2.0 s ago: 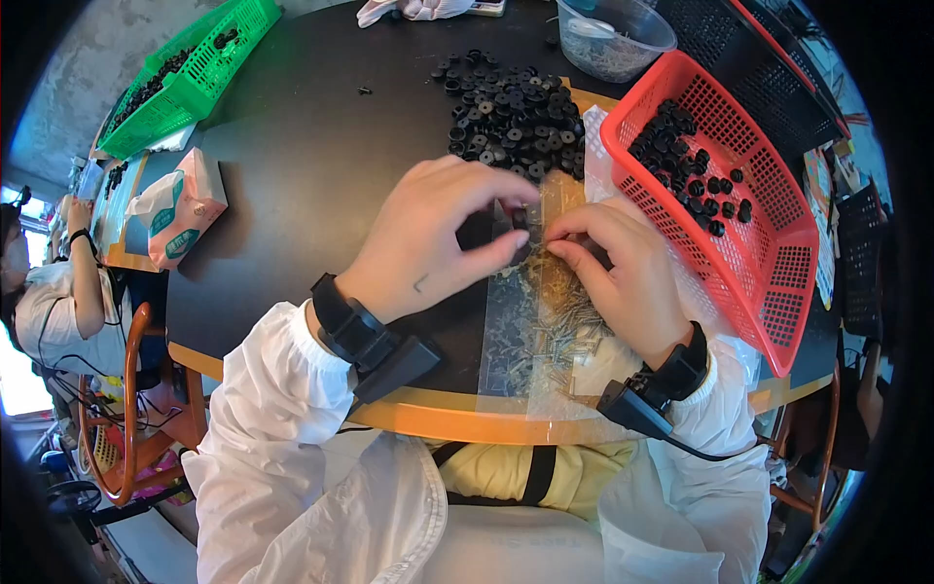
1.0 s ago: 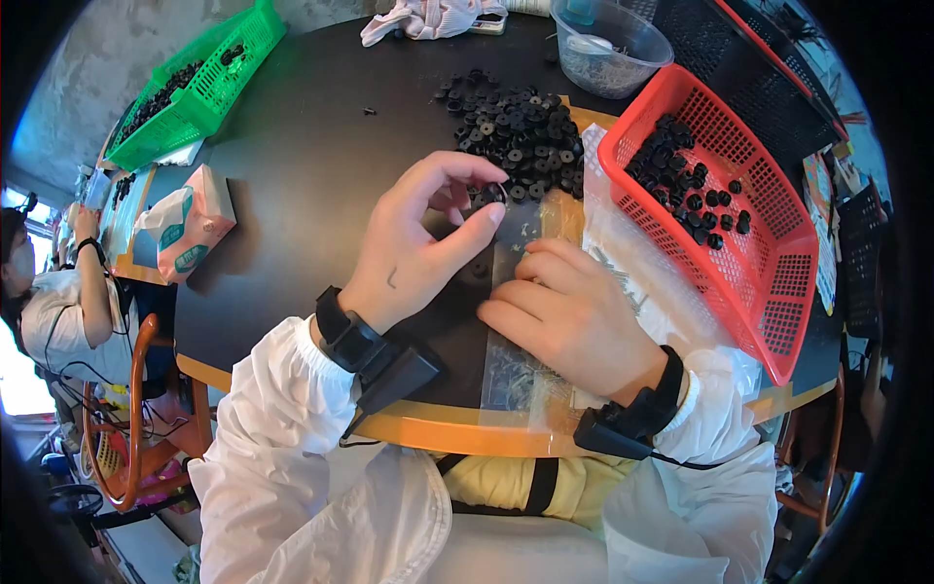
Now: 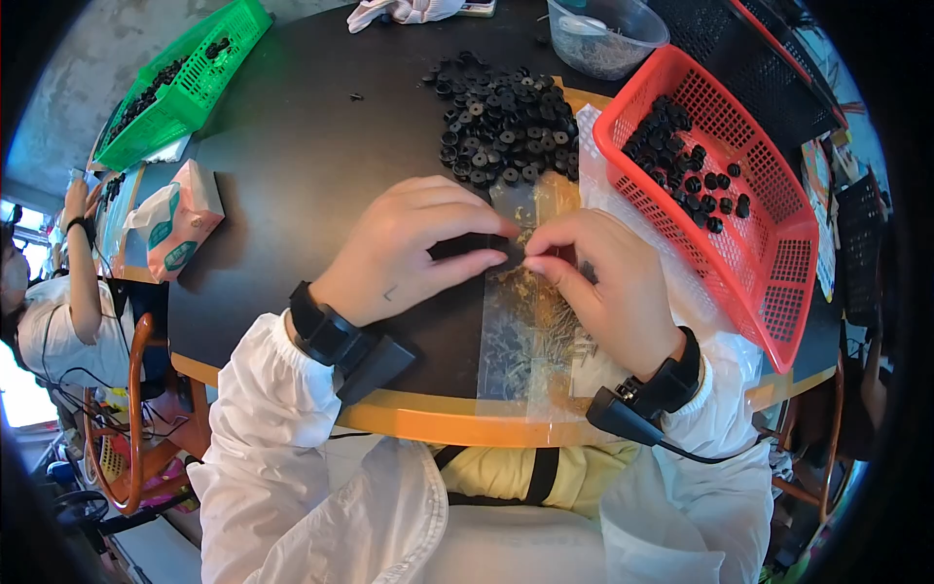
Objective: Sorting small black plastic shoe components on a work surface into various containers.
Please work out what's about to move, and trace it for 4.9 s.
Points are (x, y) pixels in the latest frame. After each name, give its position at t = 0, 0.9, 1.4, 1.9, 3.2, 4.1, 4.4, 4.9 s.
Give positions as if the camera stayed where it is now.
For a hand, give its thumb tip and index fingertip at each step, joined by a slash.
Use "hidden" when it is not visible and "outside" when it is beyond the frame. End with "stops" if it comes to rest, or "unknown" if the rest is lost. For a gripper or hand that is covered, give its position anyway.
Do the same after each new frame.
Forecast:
black plastic wheel-shaped piece: (512, 251) (636, 210) hidden hidden (596, 310) (627, 280) (644, 258) (610, 271)
thin metal pin: hidden hidden hidden hidden (604, 312) (622, 280) (631, 260) (595, 273)
left hand: (489, 262)/(505, 232) (492, 184)/(505, 121) unknown

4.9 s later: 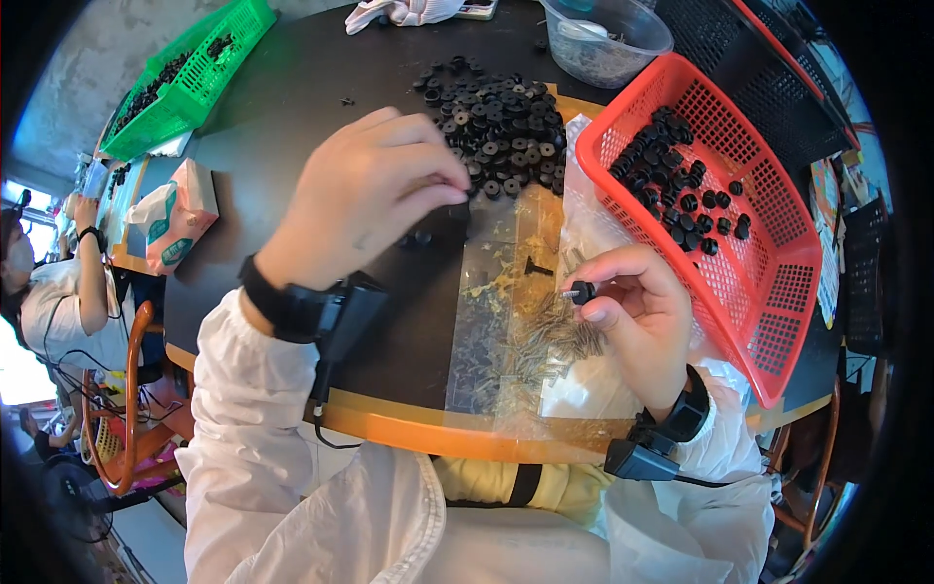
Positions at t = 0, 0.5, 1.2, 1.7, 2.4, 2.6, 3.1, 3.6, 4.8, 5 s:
black plastic wheel-shaped piece: (582, 292) (571, 286) (560, 298) (560, 298) (561, 303) (563, 307) (561, 309) (554, 329) (557, 364) (560, 360)
black plastic round housing piece: (458, 213) (472, 224) (539, 296) (538, 297) (539, 303) (542, 304) (544, 300) (542, 314) (539, 354) (541, 356)
left hand: (450, 197)/(454, 185) (464, 235)/(468, 207) (520, 315)/(533, 270) (511, 317)/(527, 276) (520, 325)/(531, 279) (526, 319)/(537, 277) (518, 318)/(536, 279) (527, 331)/(555, 281) (511, 367)/(551, 330) (506, 351)/(545, 327)
right hand: (575, 313)/(585, 274) (564, 307)/(572, 266) (550, 319)/(567, 287) (552, 318)/(566, 284) (552, 327)/(566, 289) (556, 328)/(562, 290) (551, 330)/(564, 272) (548, 345)/(535, 282) (550, 388)/(529, 335) (548, 386)/(529, 330)

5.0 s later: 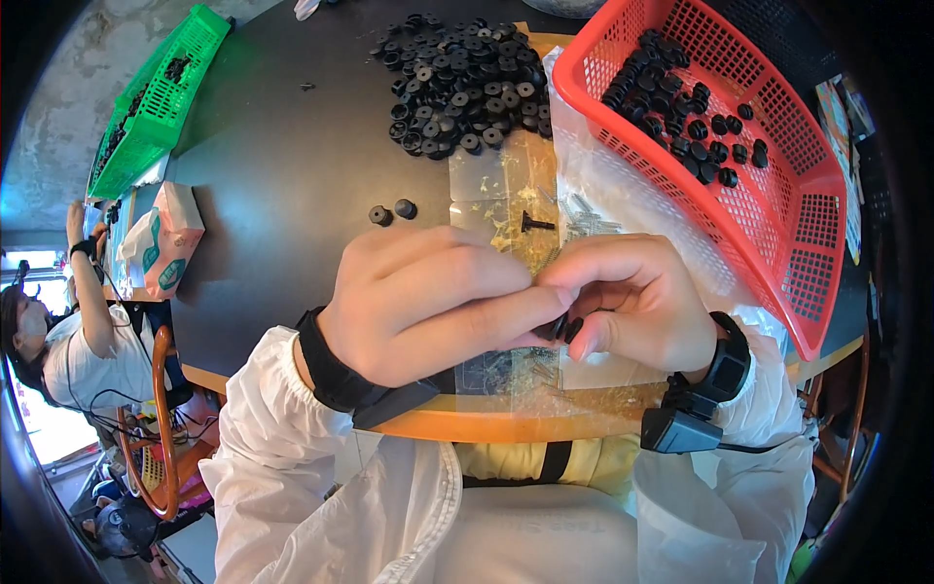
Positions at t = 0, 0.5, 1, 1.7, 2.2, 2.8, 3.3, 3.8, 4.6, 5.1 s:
black plastic wheel-shaped piece: (572, 330) (571, 336) (559, 320) (561, 301) hidden hidden (559, 347) (561, 315) (562, 344) (556, 326)
black plastic round housing piece: (550, 327) (553, 338) hidden hidden hidden (555, 366) (541, 350) (539, 316) (545, 342) (538, 326)
left hand: (511, 326)/(548, 295) (492, 341)/(551, 304) (481, 326)/(534, 294) (470, 332)/(526, 285) (493, 337)/(532, 300) (517, 365)/(567, 338) (517, 358)/(555, 331) (520, 322)/(553, 297) (537, 333)/(550, 325) (535, 345)/(546, 315)
right hand: (562, 362)/(532, 299) (562, 347)/(533, 310) (551, 333)/(533, 296) (549, 324)/(526, 278) (556, 327)/(531, 299) (559, 359)/(532, 335) (550, 364)/(517, 325) (546, 346)/(523, 287) (556, 359)/(527, 328) (562, 351)/(526, 311)

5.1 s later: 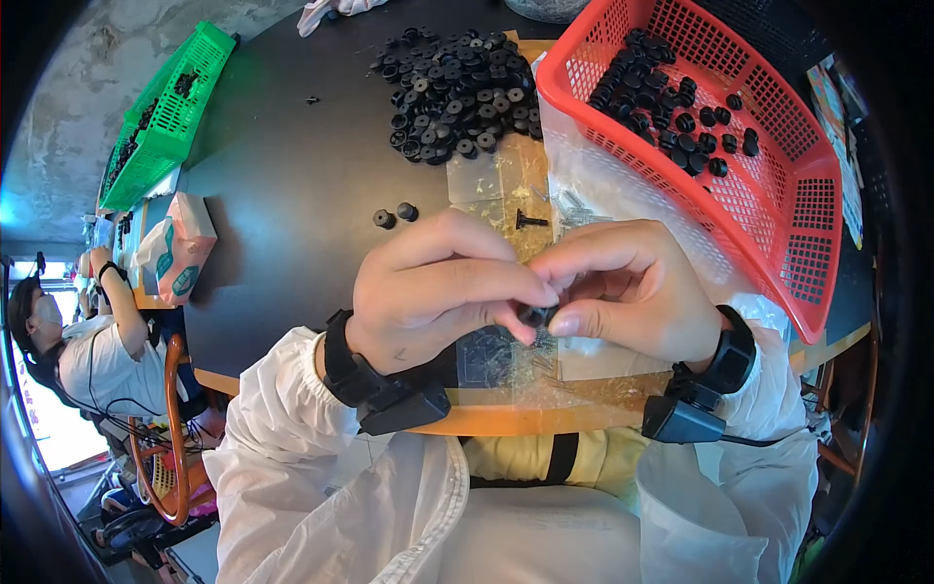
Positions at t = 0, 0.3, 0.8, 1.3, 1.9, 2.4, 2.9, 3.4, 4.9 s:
black plastic wheel-shaped piece: (549, 314) (552, 307) (558, 294) (561, 258) (560, 265) (551, 263) (554, 253) (554, 255) (539, 258)
black plastic round housing piece: (531, 314) (535, 298) (543, 298) (534, 265) (533, 263) (531, 263) (532, 263) (533, 261) (521, 257)
left hand: (531, 334)/(538, 303) (531, 324)/(529, 270) (542, 344)/(528, 281) (528, 303)/(520, 236) (531, 298)/(523, 237) (525, 291)/(516, 233) (528, 294)/(521, 233) (525, 286)/(520, 232) (507, 275)/(520, 228)
right hand: (555, 337)/(518, 299) (546, 295)/(543, 286) (561, 299)/(555, 300) (556, 289)/(551, 247) (551, 296)/(554, 253) (560, 288)/(543, 240) (565, 274)/(544, 229) (564, 275)/(542, 233) (554, 284)/(550, 238)

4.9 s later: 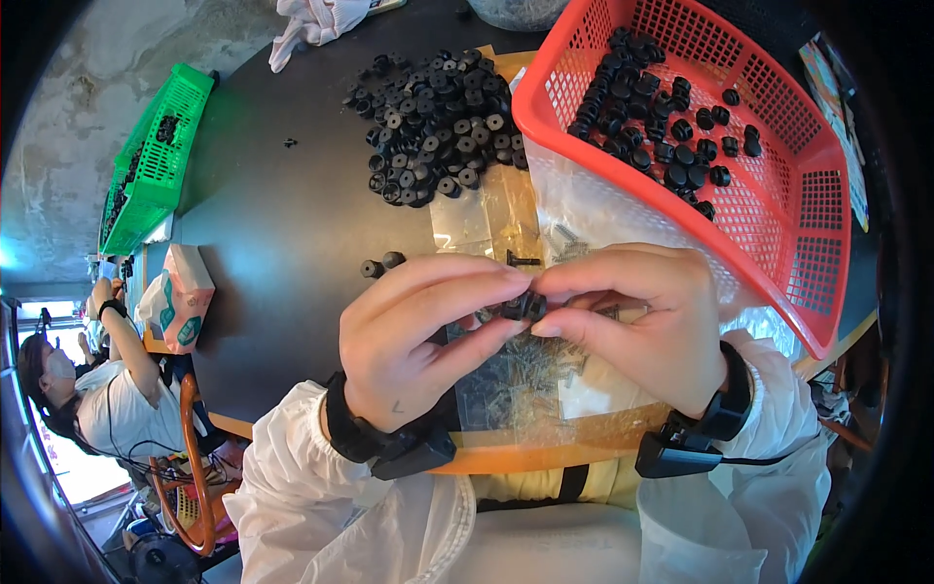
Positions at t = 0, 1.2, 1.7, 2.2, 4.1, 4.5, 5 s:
black plastic wheel-shaped piece: (536, 307) (561, 353) (577, 370) hidden hidden hidden hidden
black plastic round housing piece: (517, 307) (553, 338) (568, 363) (583, 374) hidden hidden hidden
left hand: (504, 323)/(513, 280) (512, 340)/(571, 307) (527, 364)/(596, 326) (527, 372)/(597, 321) (353, 203)/(338, 126) (319, 209)/(334, 201) (368, 259)/(384, 261)
right hand: (553, 331)/(546, 285) (551, 373)/(528, 321) (553, 388)/(550, 360) (566, 382)/(555, 367) (487, 199)/(402, 155) (471, 249)/(446, 221) (512, 274)/(474, 248)

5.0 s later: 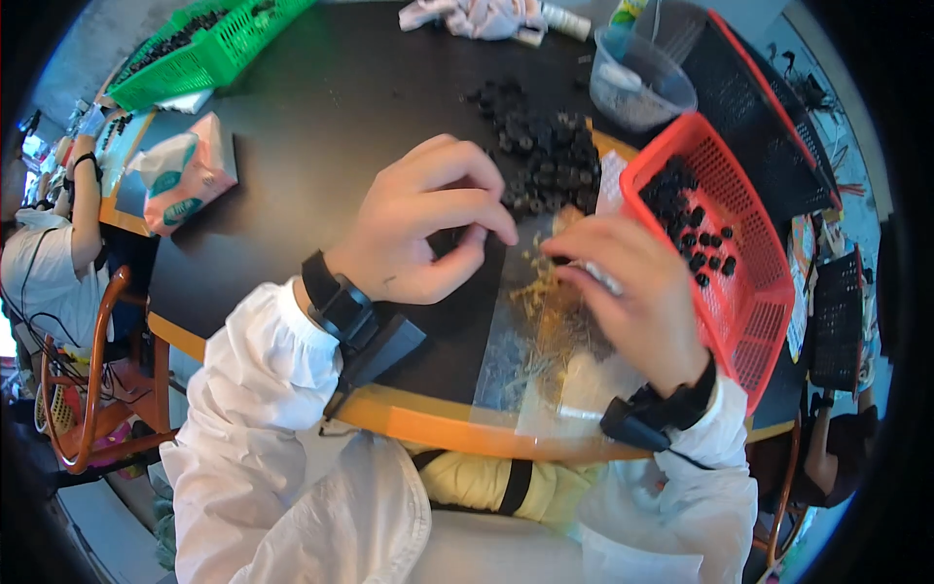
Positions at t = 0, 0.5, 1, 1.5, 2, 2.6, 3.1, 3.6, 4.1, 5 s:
black plastic wheel-shaped piece: (560, 260) (568, 272) (566, 280) (564, 284) (592, 268) (580, 262) (569, 275) (565, 279) (567, 286) (555, 305)
thin metal pin: hidden hidden (548, 277) (556, 283) (580, 268) (569, 262) (556, 272) hidden hidden hidden
black plastic round housing piece: hidden hidden hidden hidden (499, 218) (501, 218) (549, 257) (554, 271) (556, 279) (553, 293)
left hand: (464, 219)/(491, 225) (519, 345)/(528, 331) (525, 289)/(536, 272) (537, 292)/(549, 271) (527, 278)/(522, 218) (491, 232)/(495, 207) (529, 277)/(541, 237) (530, 291)/(543, 249) (535, 304)/(540, 261) (516, 295)/(550, 274)
right hand: (568, 279)/(559, 247) (563, 292)/(561, 257) (565, 297)/(569, 258) (563, 299)/(570, 272) (591, 288)/(593, 252) (579, 279)/(583, 245) (566, 295)/(574, 261) (557, 299)/(571, 265) (561, 301)/(578, 271) (545, 335)/(562, 243)

